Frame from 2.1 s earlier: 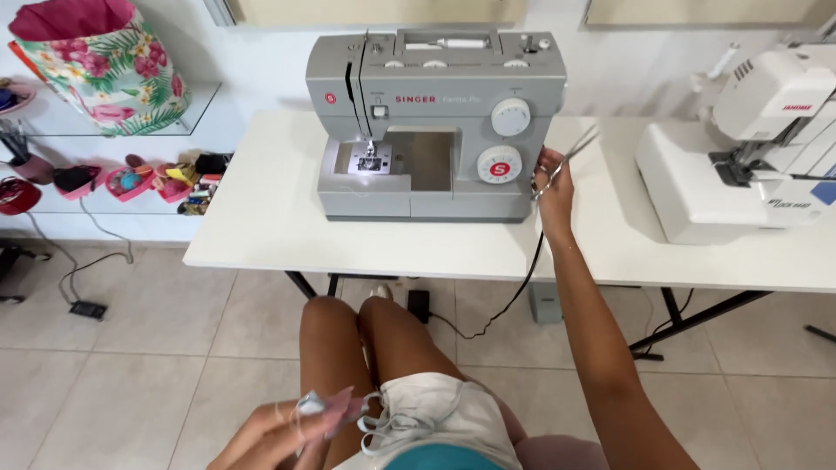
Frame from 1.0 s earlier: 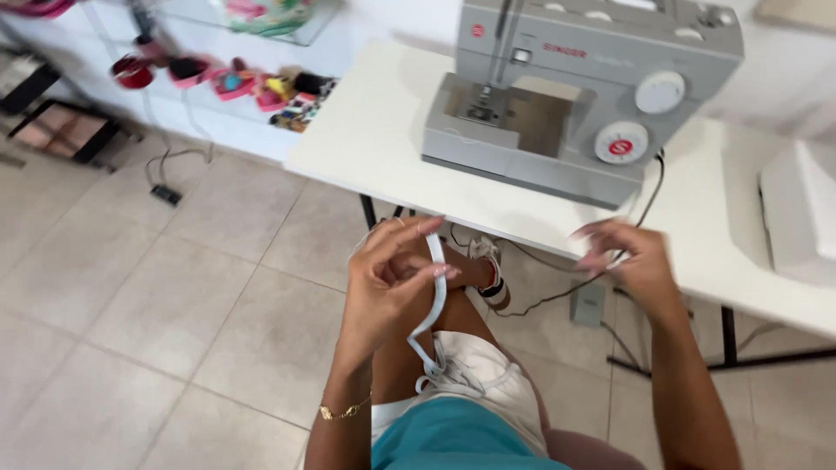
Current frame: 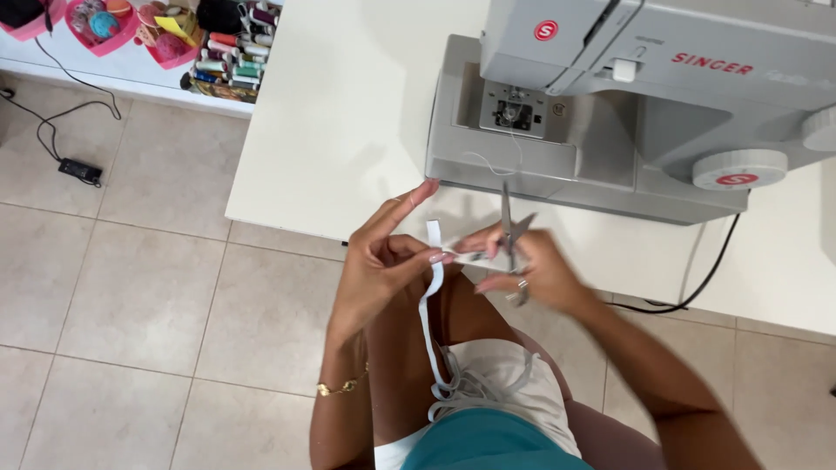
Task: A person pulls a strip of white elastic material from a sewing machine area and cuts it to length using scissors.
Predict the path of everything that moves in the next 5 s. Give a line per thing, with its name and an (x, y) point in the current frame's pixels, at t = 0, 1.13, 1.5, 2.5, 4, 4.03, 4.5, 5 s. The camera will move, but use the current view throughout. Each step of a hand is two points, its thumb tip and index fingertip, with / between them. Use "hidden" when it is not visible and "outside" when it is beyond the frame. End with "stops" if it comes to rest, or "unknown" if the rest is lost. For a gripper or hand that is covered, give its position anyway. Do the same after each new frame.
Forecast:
silver metal scissors: (509, 244) (520, 315) (512, 334) (502, 328) (475, 406) (475, 406) (477, 408) (483, 421)
white elastic strip: (432, 285) (459, 331) (451, 373) (445, 403) (407, 392) (407, 393) (410, 397) (417, 397)
left hand: (443, 262)/(428, 187) (463, 354)/(465, 331) (467, 398)/(432, 368) (461, 423)/(450, 403) (429, 418)/(382, 386) (429, 418)/(382, 386) (431, 421)/(384, 387) (441, 421)/(395, 392)
right hand: (470, 296)/(489, 264) (461, 341)/(496, 339) (455, 355)/(485, 356) (430, 355)/(459, 341) (465, 456)/(482, 424) (466, 457)/(483, 424) (466, 458)/(482, 429) (463, 466)/(473, 430)

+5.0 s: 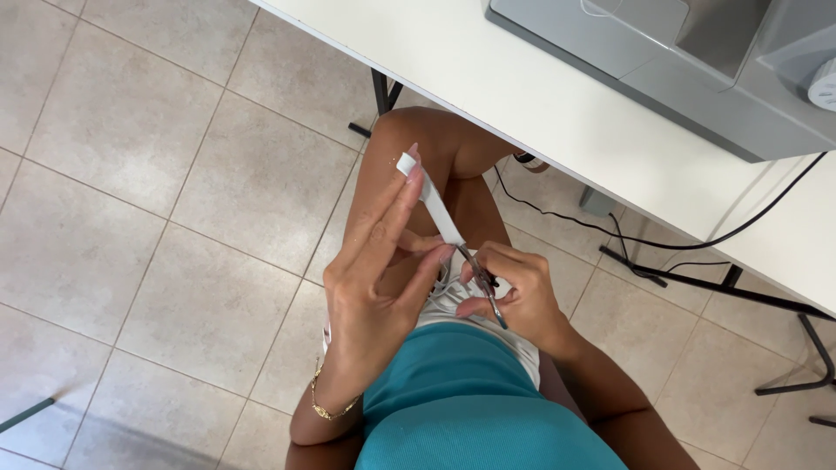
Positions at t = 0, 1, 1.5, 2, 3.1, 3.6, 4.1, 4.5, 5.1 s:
white elastic strip: (435, 206) (444, 207) (449, 215) (459, 221) (460, 224) (472, 233) (470, 235) (473, 242) (478, 247)
left hand: (449, 247)/(417, 184) (457, 250)/(428, 183) (460, 255)/(438, 188) (466, 265)/(452, 201) (462, 250)/(455, 201) (470, 256)/(471, 213) (471, 257)/(469, 216) (470, 263)/(477, 224) (473, 265)/(483, 231)
right hand: (447, 313)/(466, 285) (449, 311)/(472, 296) (451, 316)/(469, 295) (449, 313)/(469, 298) (448, 320)/(467, 302) (459, 324)/(465, 289) (452, 323)/(464, 306) (459, 331)/(464, 296) (456, 326)/(471, 303)

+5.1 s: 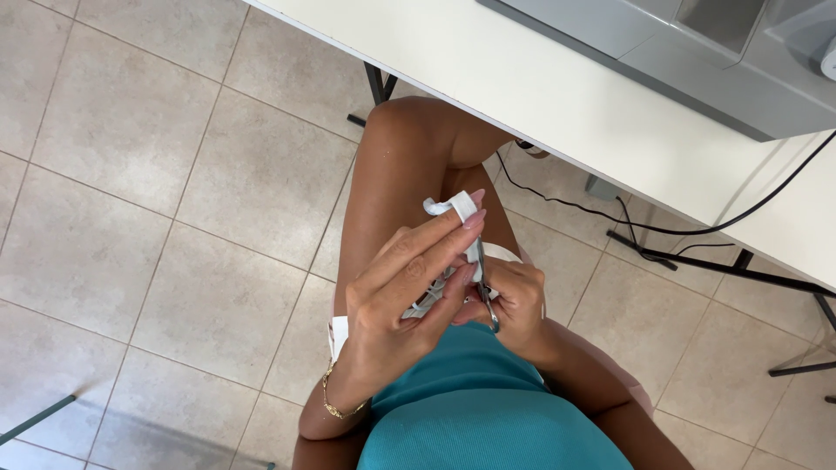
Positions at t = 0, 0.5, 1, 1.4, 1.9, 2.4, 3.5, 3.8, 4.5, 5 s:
white elastic strip: (472, 240) (474, 242) (482, 243) (481, 243) (456, 223) (465, 231) (467, 237) (474, 242) stops
left hand: (468, 259)/(475, 224) (469, 258)/(477, 225) (479, 264)/(489, 228) (477, 262)/(486, 226) (462, 243)/(457, 207) (464, 251)/(461, 210) (464, 256)/(466, 218) (469, 259)/(477, 227) stops
right hand: (455, 320)/(471, 295) (454, 319)/(468, 293) (459, 312)/(492, 294) (457, 306)/(492, 301) (443, 311)/(462, 293) (459, 326)/(470, 289) (455, 326)/(467, 297) (461, 325)/(470, 289) (457, 316)/(476, 295) (458, 327)/(460, 283)

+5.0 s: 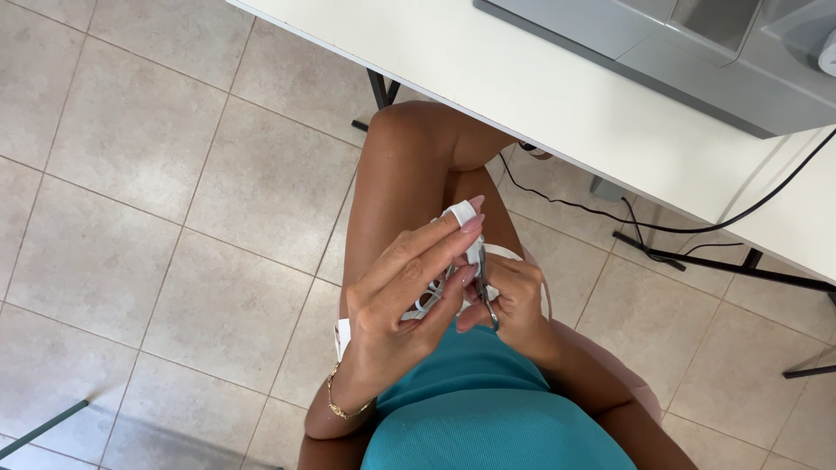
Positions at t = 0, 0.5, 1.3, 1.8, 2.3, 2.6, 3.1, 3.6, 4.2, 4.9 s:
silver metal scissors: (482, 281) (485, 278) (587, 253) (804, 426) (582, 304) (495, 257) (416, 214) (428, 245) (494, 233) (502, 281)
white elastic strip: (473, 243) (475, 245) (432, 225) (417, 222) (411, 217) (429, 215) (420, 195) (442, 213) (440, 224) (421, 238)
left hand: (465, 262)/(471, 228) (469, 267)/(474, 232) (442, 254)/(418, 203) (428, 249)/(397, 192) (421, 250)/(395, 200) (429, 231)/(438, 195) (415, 194)/(425, 190) (428, 214)/(444, 204) (444, 241)/(432, 208) (435, 256)/(403, 213)
right hand: (459, 326)/(462, 284) (460, 322)/(463, 279) (524, 269)/(519, 269) (601, 469)/(613, 466) unknown

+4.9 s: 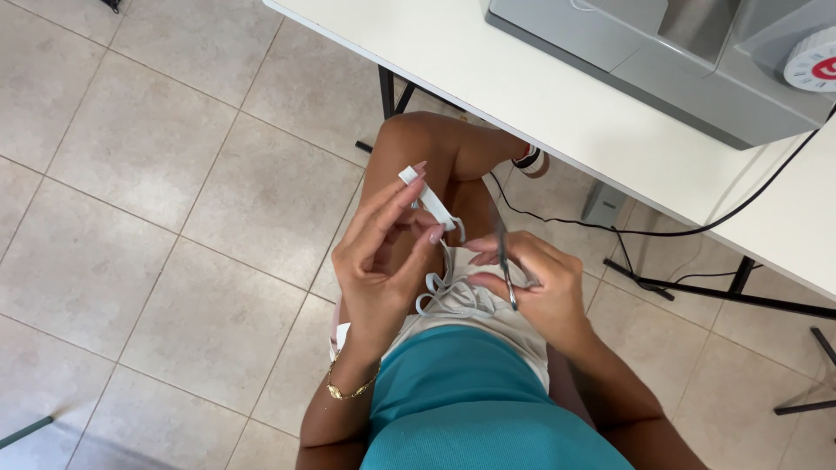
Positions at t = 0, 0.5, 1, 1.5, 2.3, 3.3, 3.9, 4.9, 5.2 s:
silver metal scissors: (504, 261) (482, 277) (476, 280) (471, 278) (474, 279) (471, 280) (468, 279) (463, 284) (470, 288)
white elastic strip: (434, 205) (436, 209) (451, 230) (449, 233) (457, 237) (457, 236) (456, 241) (447, 232) (455, 239)
left hand: (445, 225)/(419, 179) (449, 234)/(426, 186) (456, 253)/(448, 208) (455, 254)/(449, 211) (462, 261)/(457, 215) (460, 262)/(455, 215) (458, 265)/(455, 222) (449, 250)/(442, 219) (454, 257)/(457, 227)
right hand: (461, 267)/(476, 241) (463, 317)/(483, 290) (445, 323)/(464, 290) (448, 328)/(457, 294) (450, 333)/(466, 296) (444, 327)/(466, 300) (443, 330)/(464, 295) (434, 332)/(452, 295) (436, 333)/(454, 276)

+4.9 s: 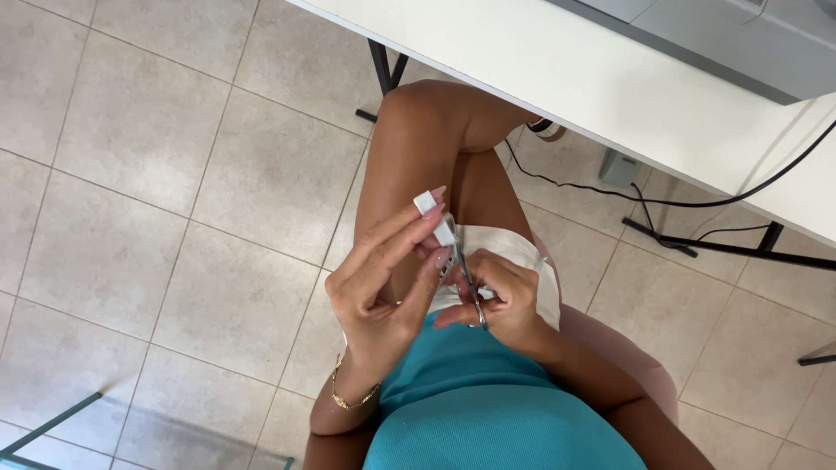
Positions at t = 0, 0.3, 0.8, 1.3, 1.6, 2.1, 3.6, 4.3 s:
white elastic strip: (441, 228) (451, 237) (455, 241) (456, 243) (457, 244) (456, 244) (446, 239) (447, 242)
left hand: (445, 247)/(434, 216) (451, 256)/(451, 226) (456, 259)/(453, 225) (456, 262)/(453, 226) (459, 265)/(456, 225) (456, 265)/(454, 226) (451, 267)/(440, 223) (449, 269)/(439, 226)
right hand: (437, 327)/(456, 285) (438, 330)/(456, 266) (451, 335)/(474, 297) (450, 340)/(467, 298) (451, 340)/(472, 295) (448, 336)/(473, 300) (449, 343)/(467, 293) (446, 343)/(465, 301)

